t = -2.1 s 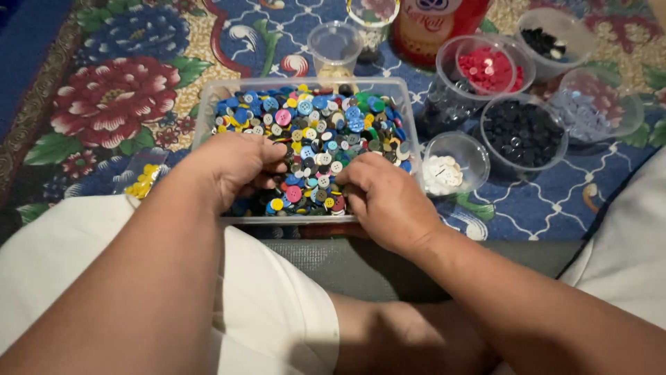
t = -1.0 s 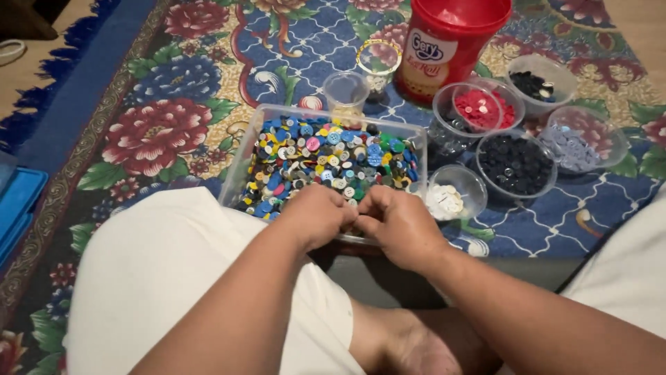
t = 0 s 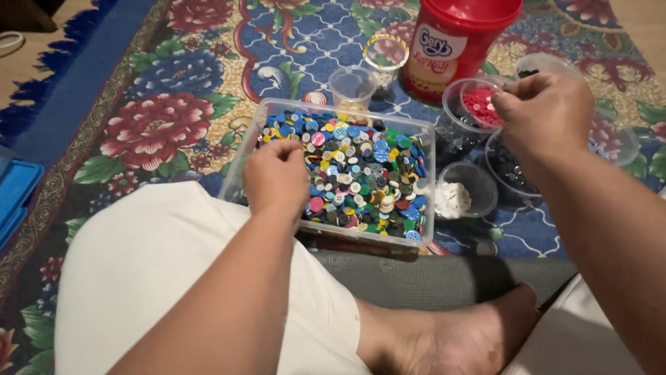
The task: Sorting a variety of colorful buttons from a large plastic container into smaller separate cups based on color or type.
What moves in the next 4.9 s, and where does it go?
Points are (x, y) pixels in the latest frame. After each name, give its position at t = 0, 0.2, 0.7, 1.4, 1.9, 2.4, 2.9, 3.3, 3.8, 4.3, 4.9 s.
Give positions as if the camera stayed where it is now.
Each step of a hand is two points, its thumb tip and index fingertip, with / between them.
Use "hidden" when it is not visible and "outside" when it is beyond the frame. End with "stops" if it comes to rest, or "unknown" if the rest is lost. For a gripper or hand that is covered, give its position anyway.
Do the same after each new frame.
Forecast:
left hand: (295, 154)/(302, 151) (296, 153)/(301, 148) (312, 152)/(309, 150) (325, 166)/(316, 151) (315, 159)/(315, 169) (371, 135)/(344, 130) (273, 156)/(267, 150) (275, 179)/(278, 177) (282, 174)/(293, 171) (293, 170)/(296, 172) (371, 178)/(364, 178)
right hand: (501, 100)/(505, 99) (497, 100)/(500, 96) (459, 110)/(454, 103) (457, 112)/(448, 100) (467, 110)/(455, 100) (363, 241)/(366, 233) (370, 238)/(360, 219) (371, 239)/(361, 223) (372, 238)/(363, 221) (372, 238)/(362, 222) (374, 187)/(370, 177)

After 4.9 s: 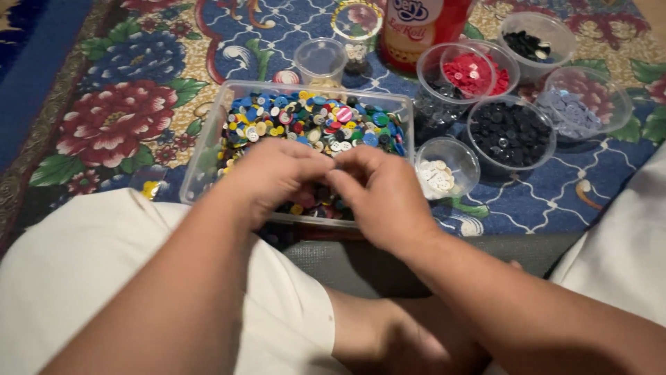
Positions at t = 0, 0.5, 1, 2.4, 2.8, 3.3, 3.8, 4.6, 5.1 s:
small dark button: (333, 165) (425, 73) (447, 72) hidden hidden hidden hidden hidden hidden
small black button: hidden hidden hidden hidden (342, 129) (366, 109) (379, 93) hidden hidden
left hand: (333, 168)/(330, 168) (264, 146)/(268, 144) (280, 156)/(281, 154) (286, 115)/(289, 106) (297, 132)/(304, 126) (298, 121)/(302, 101) (290, 117)/(294, 115) (339, 118)/(346, 119) (230, 160)/(238, 137)
right hand: (334, 179)/(331, 167) (429, 82)/(422, 83) (450, 77)/(446, 68) (370, 139)/(358, 131) (354, 140)/(344, 129) (374, 113)/(375, 119) (382, 95)/(383, 104) (384, 99)/(377, 99) (443, 70)/(438, 68)

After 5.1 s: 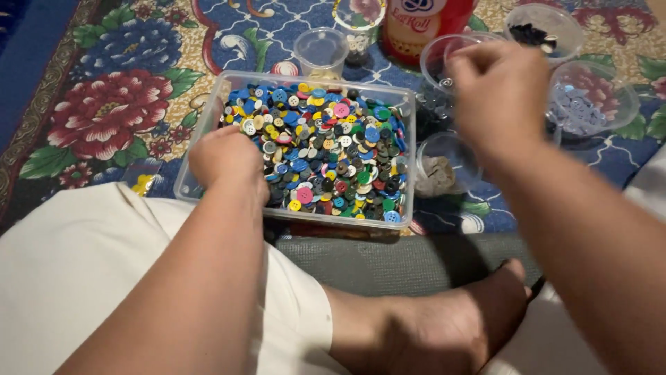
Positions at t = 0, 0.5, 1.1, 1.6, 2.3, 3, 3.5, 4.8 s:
small dark gray button: hidden hidden hidden (362, 126) (370, 130) (425, 91) (470, 59) hidden
left hand: (234, 153)/(243, 129) (312, 147)/(310, 140) (328, 137)/(325, 127) (356, 128)/(358, 130) (350, 131)/(349, 130) (332, 122)/(339, 114) (339, 132)/(339, 136) (278, 137)/(243, 137)
right hand: (458, 64)/(452, 61) (353, 177)/(349, 172) (359, 182)/(355, 178) (370, 142)/(363, 134) (371, 145)/(368, 148) (423, 99)/(417, 119) (475, 67)/(467, 60) (342, 189)/(337, 177)

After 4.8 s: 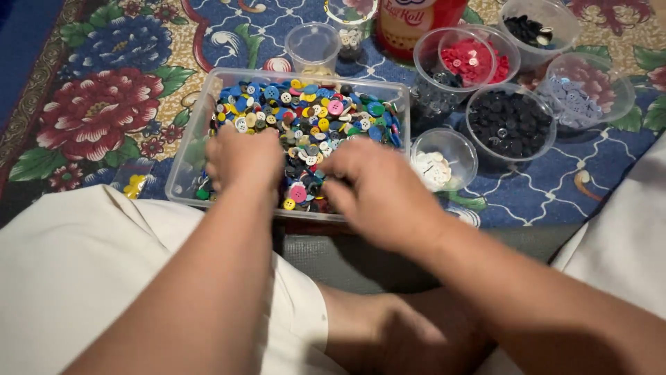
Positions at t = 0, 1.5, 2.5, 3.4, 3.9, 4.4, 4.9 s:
small dark button: hidden hidden (356, 125) (466, 49) hidden hidden hidden
left hand: (269, 135)/(233, 135) (213, 124)/(209, 129) (350, 132)/(352, 136) (248, 141)/(243, 140) (306, 123)/(316, 115) (256, 124)/(231, 132) (249, 118)/(227, 125)
right hand: (333, 188)/(328, 176) (330, 206)/(327, 204) (359, 142)/(355, 135) (473, 57)/(466, 50) (365, 100)/(356, 85) (447, 64)/(436, 66) (449, 69)/(438, 60)

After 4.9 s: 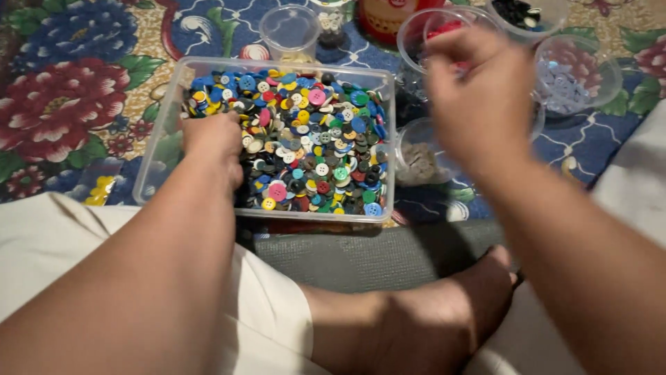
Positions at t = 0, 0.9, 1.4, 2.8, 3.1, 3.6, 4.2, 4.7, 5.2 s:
left hand: (232, 116)/(209, 124) (313, 123)/(310, 109) (218, 147)/(224, 138) (238, 120)/(243, 115) (261, 120)/(263, 107) (242, 104)/(253, 112) (244, 102)/(250, 117) (262, 126)/(263, 118) (258, 150)/(261, 139)
right hand: (438, 61)/(427, 51) (331, 193)/(335, 191) (334, 190)/(327, 186) stops

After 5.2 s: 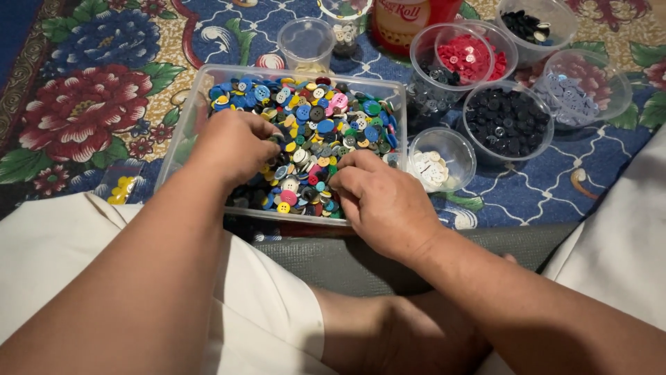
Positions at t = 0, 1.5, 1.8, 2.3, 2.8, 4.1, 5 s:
small dark gray button: (278, 141) (467, 38) hidden hidden hidden hidden hidden
left hand: (270, 152)/(274, 141) (300, 130)/(302, 127) (289, 131)/(282, 139) (340, 138)/(331, 134) (324, 118)/(330, 133) (360, 165)/(355, 135) (356, 146)/(350, 149)
right hand: (344, 195)/(339, 190) (477, 42)/(471, 32) (456, 71)/(447, 60) (384, 144)/(377, 133) (371, 136)/(366, 127) (450, 68)/(442, 59) (381, 145)/(376, 137)

